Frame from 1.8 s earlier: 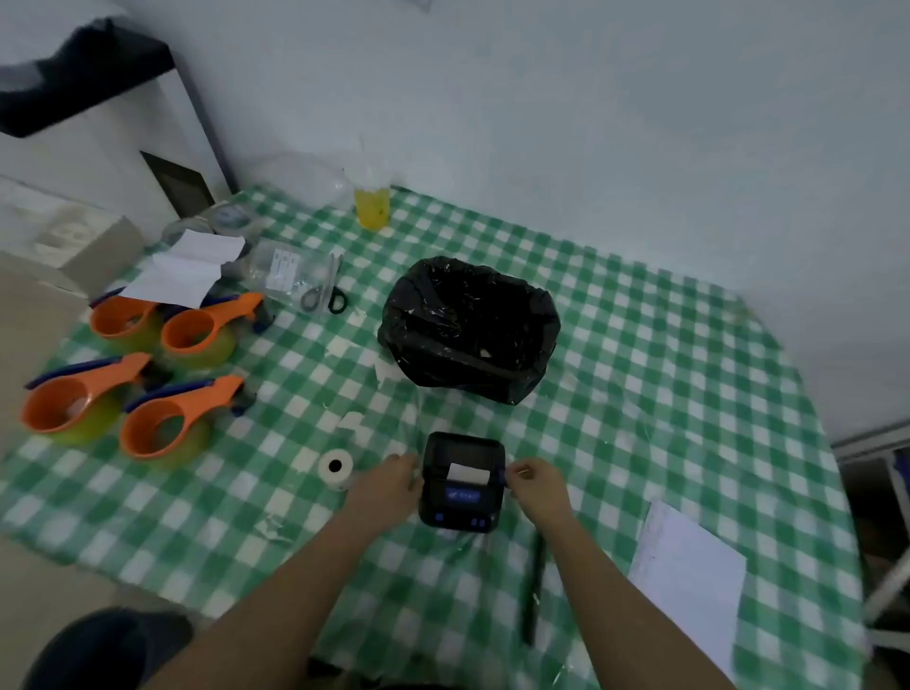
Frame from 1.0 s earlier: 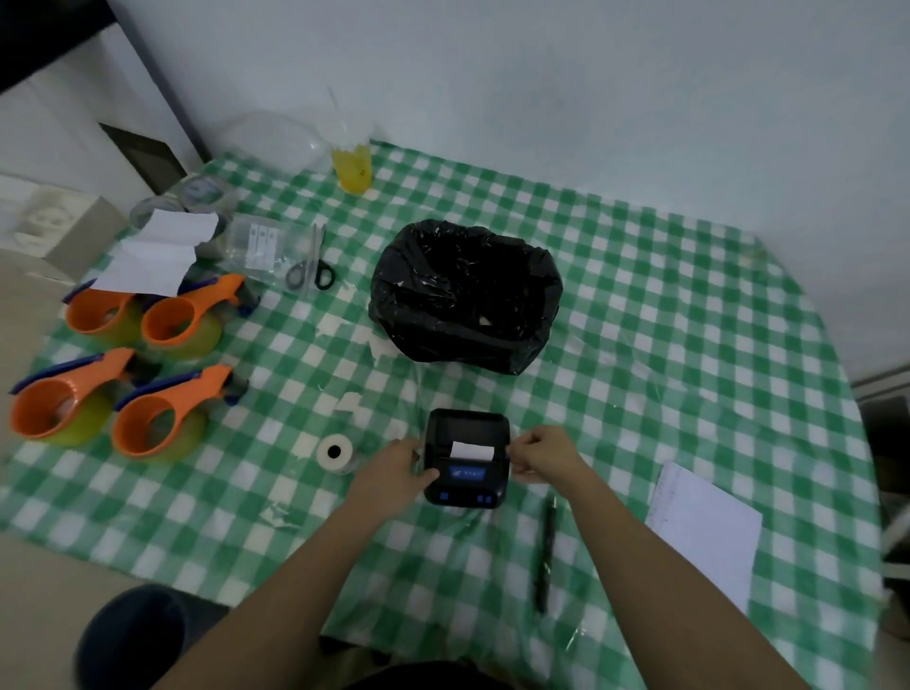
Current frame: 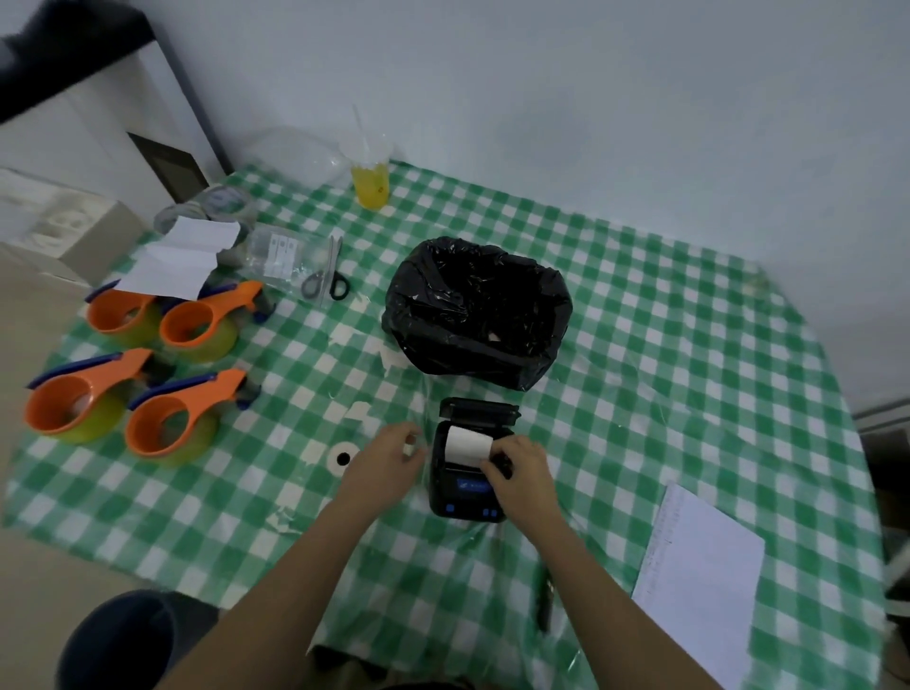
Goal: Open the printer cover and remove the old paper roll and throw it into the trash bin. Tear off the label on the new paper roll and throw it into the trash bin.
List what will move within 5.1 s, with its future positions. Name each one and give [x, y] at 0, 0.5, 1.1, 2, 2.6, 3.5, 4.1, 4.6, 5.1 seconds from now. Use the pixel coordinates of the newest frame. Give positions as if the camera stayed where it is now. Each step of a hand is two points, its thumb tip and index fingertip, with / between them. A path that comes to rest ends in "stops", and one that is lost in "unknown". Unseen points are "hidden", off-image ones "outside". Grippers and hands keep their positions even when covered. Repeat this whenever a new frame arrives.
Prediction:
nearly empty white paper roll: [468, 447] [479, 276] [497, 330] stops
full white paper roll: [343, 458] [348, 453] [355, 446] [461, 398] [467, 411] [460, 418] [457, 421] [458, 419] [448, 423]
small red-bordered white label: hidden hidden hidden [467, 383] [468, 389] [458, 398] [449, 387] [443, 387] [438, 387]
left hand: [424, 441]/[419, 424] [386, 400]/[386, 385] [363, 460]/[360, 423] [453, 387]/[444, 341] [450, 409]/[458, 404] [444, 403]/[443, 402] [434, 387]/[440, 392] [450, 390]/[458, 397] [434, 372]/[437, 384]
right hand: [483, 459]/[487, 457] [488, 299]/[492, 291] [446, 418]/[437, 410] [471, 409]/[476, 376] [476, 409]/[477, 385] [468, 419]/[466, 390] [467, 428]/[463, 391] [465, 426]/[466, 385] [457, 432]/[454, 395]

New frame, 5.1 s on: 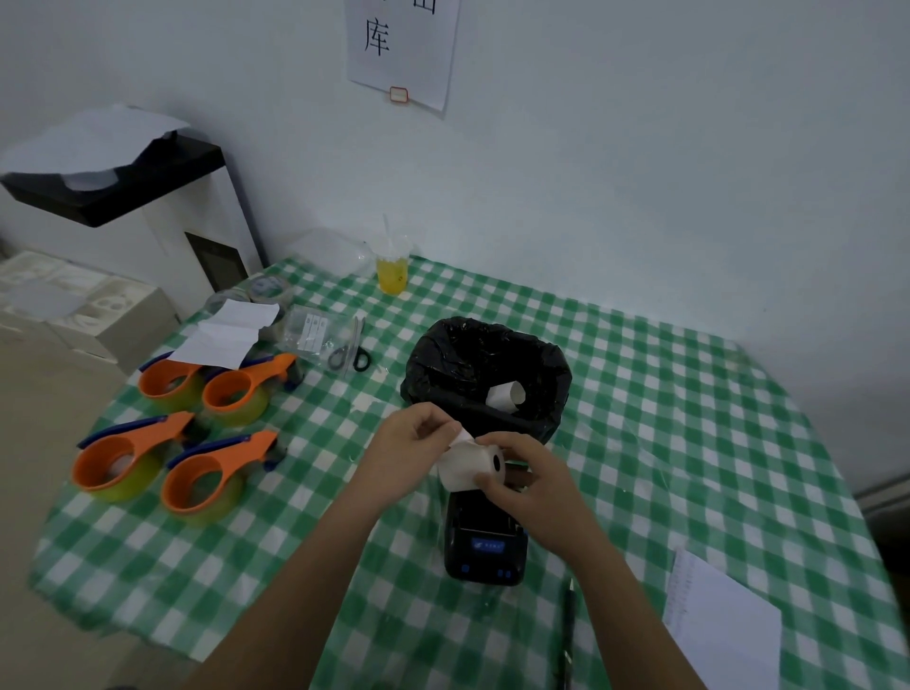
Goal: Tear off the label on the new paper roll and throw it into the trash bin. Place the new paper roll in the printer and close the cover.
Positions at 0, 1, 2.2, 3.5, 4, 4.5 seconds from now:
full white paper roll: [471, 467] [511, 433] [521, 427] [501, 486] [494, 509] [489, 510]
left hand: [457, 423]/[461, 433] [491, 349]/[473, 360] [492, 380]/[492, 364] [497, 476]/[495, 478] [493, 490]/[479, 498] [451, 481]/[450, 486]
right hand: [478, 476]/[475, 443] [513, 446]/[516, 418] [527, 433]/[536, 416] [485, 502]/[510, 467] [500, 525]/[503, 491] [501, 529]/[496, 505]

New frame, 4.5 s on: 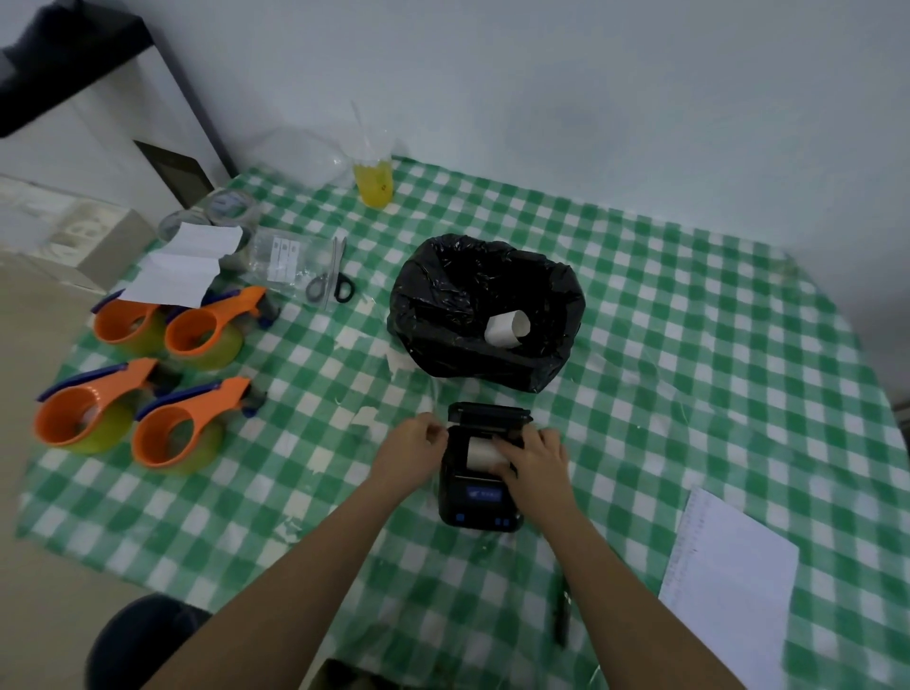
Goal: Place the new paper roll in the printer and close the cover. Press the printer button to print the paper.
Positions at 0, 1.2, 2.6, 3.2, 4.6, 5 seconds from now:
left hand: [442, 429]/[442, 433] [447, 448]/[466, 427] [456, 454]/[433, 444] [458, 514]/[443, 464] [459, 517]/[445, 473] [457, 517]/[444, 474]
right hand: [500, 475]/[495, 450] [501, 478]/[501, 480] [523, 464]/[533, 457] [533, 506]/[529, 490] [535, 521]/[529, 498] [530, 523]/[526, 496]

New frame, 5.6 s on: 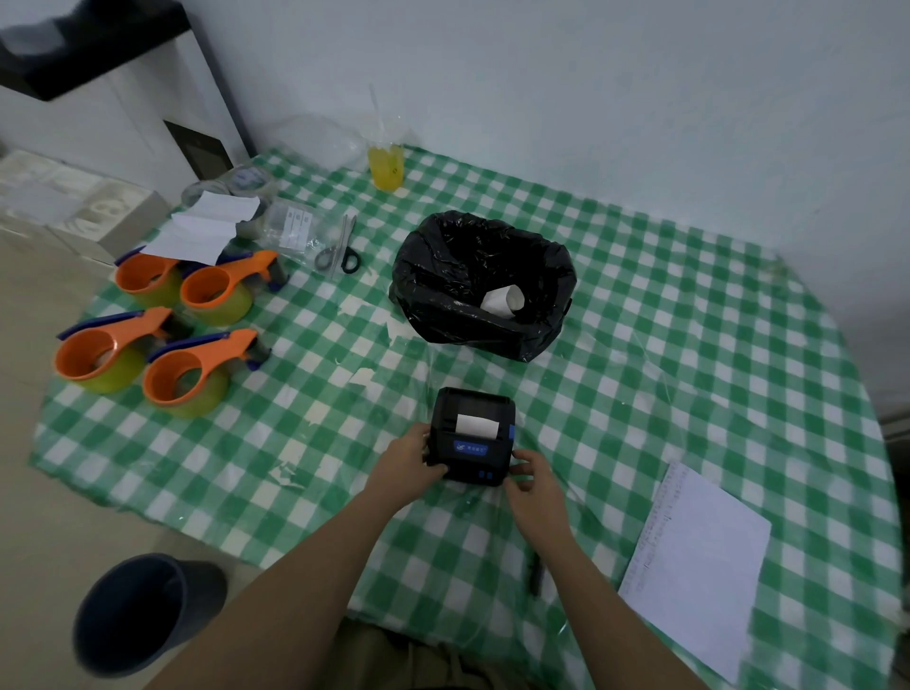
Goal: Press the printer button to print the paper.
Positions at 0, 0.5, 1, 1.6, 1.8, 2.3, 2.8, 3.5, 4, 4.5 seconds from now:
left hand: [443, 469]/[434, 431] [444, 468]/[434, 431] [443, 468]/[434, 431] [443, 468]/[434, 430] [443, 468]/[434, 431] [443, 469]/[433, 430] [444, 468]/[435, 430] [424, 455]/[412, 424] [420, 452]/[415, 427] [422, 447]/[420, 426]
right hand: [507, 479]/[511, 454] [506, 481]/[510, 455] [503, 483]/[511, 458] [502, 484]/[511, 458] [501, 485]/[511, 458] [501, 484]/[510, 458] [502, 484]/[510, 456] [489, 474]/[507, 455] [488, 472]/[508, 453] [508, 457]/[515, 443]

